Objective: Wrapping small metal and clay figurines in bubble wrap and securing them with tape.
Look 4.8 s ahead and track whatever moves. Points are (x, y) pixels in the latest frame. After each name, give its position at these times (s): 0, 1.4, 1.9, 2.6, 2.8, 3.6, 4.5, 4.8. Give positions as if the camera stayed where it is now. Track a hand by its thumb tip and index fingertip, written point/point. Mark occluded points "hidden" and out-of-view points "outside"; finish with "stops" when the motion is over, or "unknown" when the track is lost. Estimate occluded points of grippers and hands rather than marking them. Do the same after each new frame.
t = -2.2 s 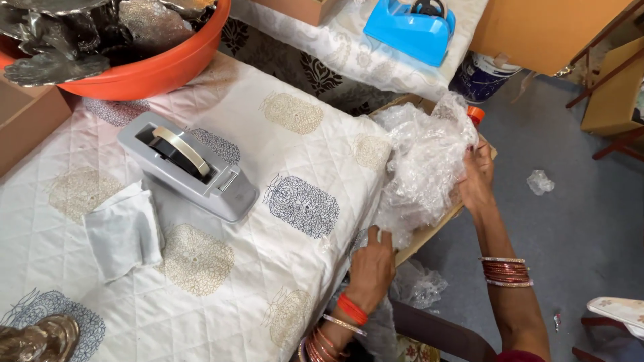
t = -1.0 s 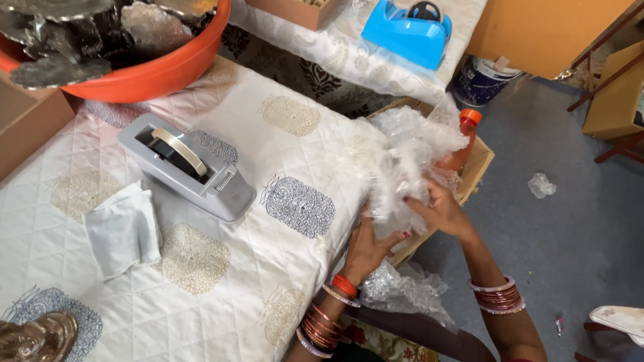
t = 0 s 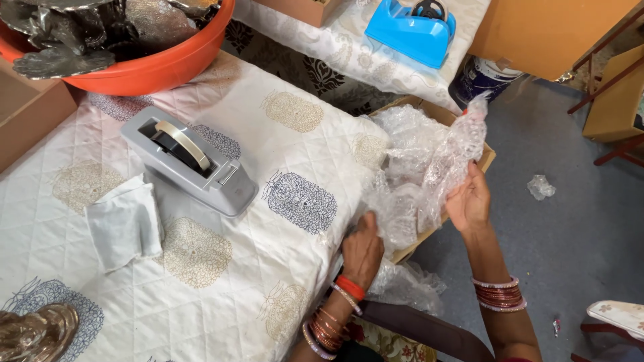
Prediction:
clear bubble wrap sheet: (446, 169) (369, 255) (332, 222) (162, 347) outside (118, 341) (118, 356) (116, 348)
pile of bubble wrap pieces: (402, 176) (411, 215) (411, 215) (408, 173) (404, 203) hidden hidden hidden
left hand: (378, 225)/(380, 207) (308, 227)/(316, 232) (277, 213)/(286, 217) (97, 287)/(119, 291) (86, 301)/(116, 300) outside outside outside
right hand: (474, 164)/(454, 148) (413, 198)/(428, 166) (389, 257)/(368, 260) (408, 179)/(401, 163) (408, 162)/(406, 149) (102, 279)/(85, 267) (51, 283)/(54, 258) (66, 262)/(72, 243)

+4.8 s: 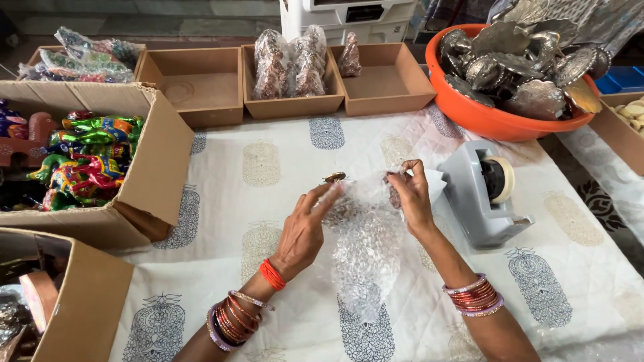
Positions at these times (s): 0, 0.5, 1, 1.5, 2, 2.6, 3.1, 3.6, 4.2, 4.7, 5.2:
bronze metal figurine: (338, 201) (338, 201) (338, 201) (338, 201) (338, 201) (328, 201) (337, 200) (345, 197) (312, 181) (316, 189) (337, 205)
clear bubble wrap sheet: (364, 241) (348, 237) (341, 226) (340, 209) (332, 216) (337, 217) (343, 212) (345, 207) (312, 196) (297, 193) (326, 207)
left hand: (308, 218)/(342, 190) (312, 200)/(313, 182) (305, 190)/(312, 152) (312, 179)/(296, 133) (289, 165)/(285, 150) (277, 195)/(286, 179) (341, 216)/(330, 171) (338, 217)/(332, 172) (313, 194)/(289, 155) (289, 180)/(310, 170) (325, 213)/(323, 192)
right hand: (392, 177)/(401, 170) (390, 191)/(392, 193) (378, 182)/(369, 153) (365, 162)/(353, 133) (349, 152)/(351, 139) (336, 183)/(332, 181) (348, 180)/(340, 178) (356, 163)/(352, 169) (364, 163)/(333, 175) (322, 203)/(319, 169) (367, 206)/(338, 175)

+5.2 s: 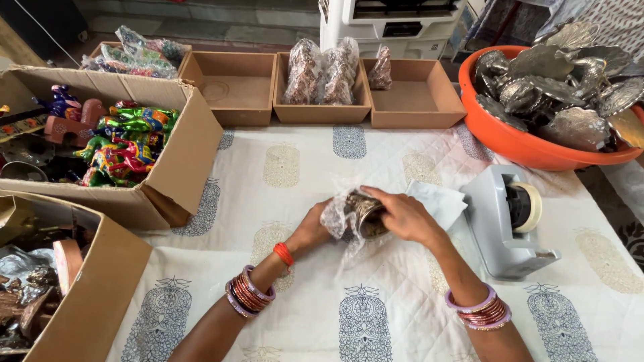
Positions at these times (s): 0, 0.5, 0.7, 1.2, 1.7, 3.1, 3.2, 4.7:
bronze metal figurine: (360, 214) (351, 217) (361, 217) (372, 222) (353, 213) (351, 223) stops
clear bubble wrap sheet: (349, 215) (347, 225) (356, 218) (362, 225) (350, 234) (354, 231) (355, 230) (342, 224)
left hand: (347, 221)/(347, 200) (323, 198)/(315, 189) (338, 203)/(327, 182) (365, 227)/(357, 193) (343, 205)/(343, 197) (317, 188)/(323, 180) (310, 184)/(316, 178) (307, 220)/(307, 201)
right hand: (390, 219)/(364, 185) (371, 231)/(366, 178) (379, 235)/(367, 186) (379, 233)/(373, 208) (359, 269)/(357, 250) (390, 214)/(383, 207) (401, 213)/(390, 215) (359, 240)/(352, 210)

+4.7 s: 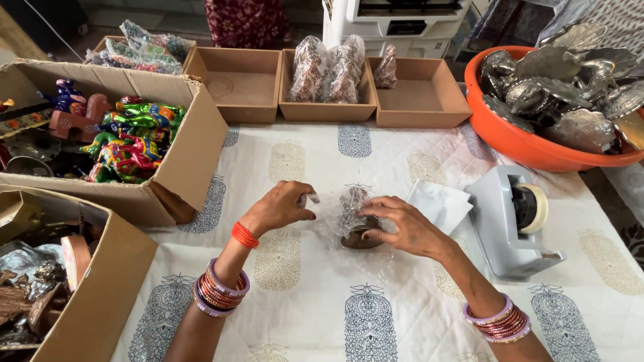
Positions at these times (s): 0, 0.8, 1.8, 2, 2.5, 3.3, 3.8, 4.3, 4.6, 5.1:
clear bubble wrap sheet: (349, 223) (357, 224) (357, 218) (360, 219) (365, 226) (372, 223) (367, 224) (367, 226) stops
left hand: (314, 219)/(314, 200) (318, 183)/(322, 185) (341, 197)/(342, 189) (367, 218)/(367, 213) (372, 232)/(376, 226) (370, 250)/(385, 236) (364, 249)/(377, 243) (360, 238)/(373, 219) (361, 242)/(370, 229) (357, 239)/(369, 232)
right hand: (367, 239)/(360, 209) (371, 209)/(364, 204) (374, 241)/(356, 224) (369, 241)/(359, 228) (389, 240)/(380, 213) (403, 228)/(397, 223) (385, 241)/(377, 228) (379, 252)/(376, 240) (378, 259)/(374, 246) (404, 274)/(399, 265)

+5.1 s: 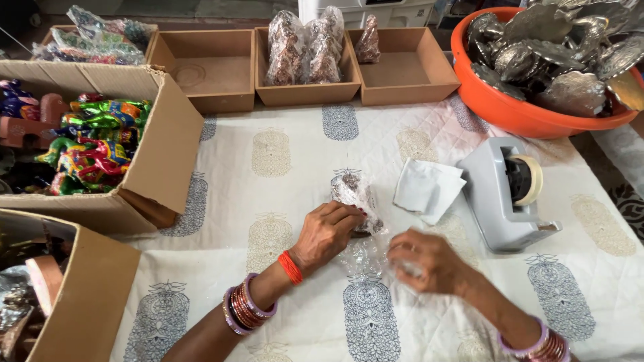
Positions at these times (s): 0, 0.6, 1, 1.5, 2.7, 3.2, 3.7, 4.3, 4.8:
clear bubble wrap sheet: (359, 215) (354, 202) (354, 199) (349, 201) (366, 201) (352, 202) (353, 207) stops
left hand: (348, 226)/(360, 218) (353, 245)/(359, 218) (351, 226)/(361, 213) (313, 189)/(307, 176) (340, 209)/(343, 209) (336, 213)/(339, 208) (353, 230)/(340, 207) (344, 230)/(343, 222) (343, 218)/(333, 210)
right hand: (397, 256)/(393, 248) (373, 241)/(370, 230) (369, 225)/(378, 210) (369, 221)/(363, 222) (383, 224)/(380, 223) (374, 231)/(376, 231) (365, 238)/(368, 240) (382, 227)/(380, 214) (387, 217)/(375, 207)

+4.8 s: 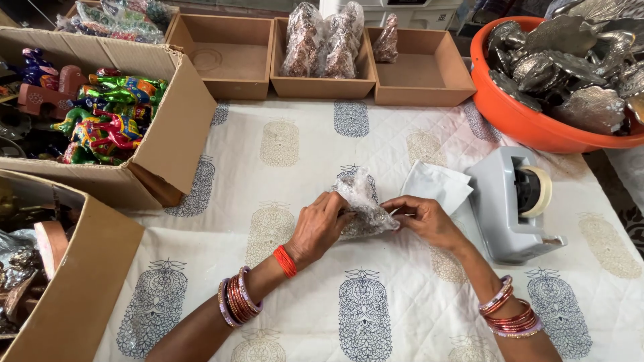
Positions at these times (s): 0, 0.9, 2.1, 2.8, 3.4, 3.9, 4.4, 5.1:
bronze metal figurine: (357, 208) (353, 200) (355, 210) (352, 210) (338, 202) (333, 201) (333, 204) (341, 206)
clear bubble wrap sheet: (364, 206) (352, 197) (356, 210) (353, 210) (340, 203) (335, 201) (332, 201) (341, 204)
left hand: (350, 215)/(341, 206) (352, 224)/(347, 224) (347, 212)/(357, 202) (365, 235)/(368, 221) (351, 222)/(353, 208) (345, 214)/(344, 208) (345, 213)/(350, 212) (354, 228)/(352, 211)
right hand: (395, 219)/(383, 207) (372, 226)/(366, 211) (365, 238)/(371, 247) (365, 232)/(374, 229) (359, 243)/(368, 212) (365, 237)/(362, 229) (363, 238)/(349, 228) (353, 260)/(349, 250)

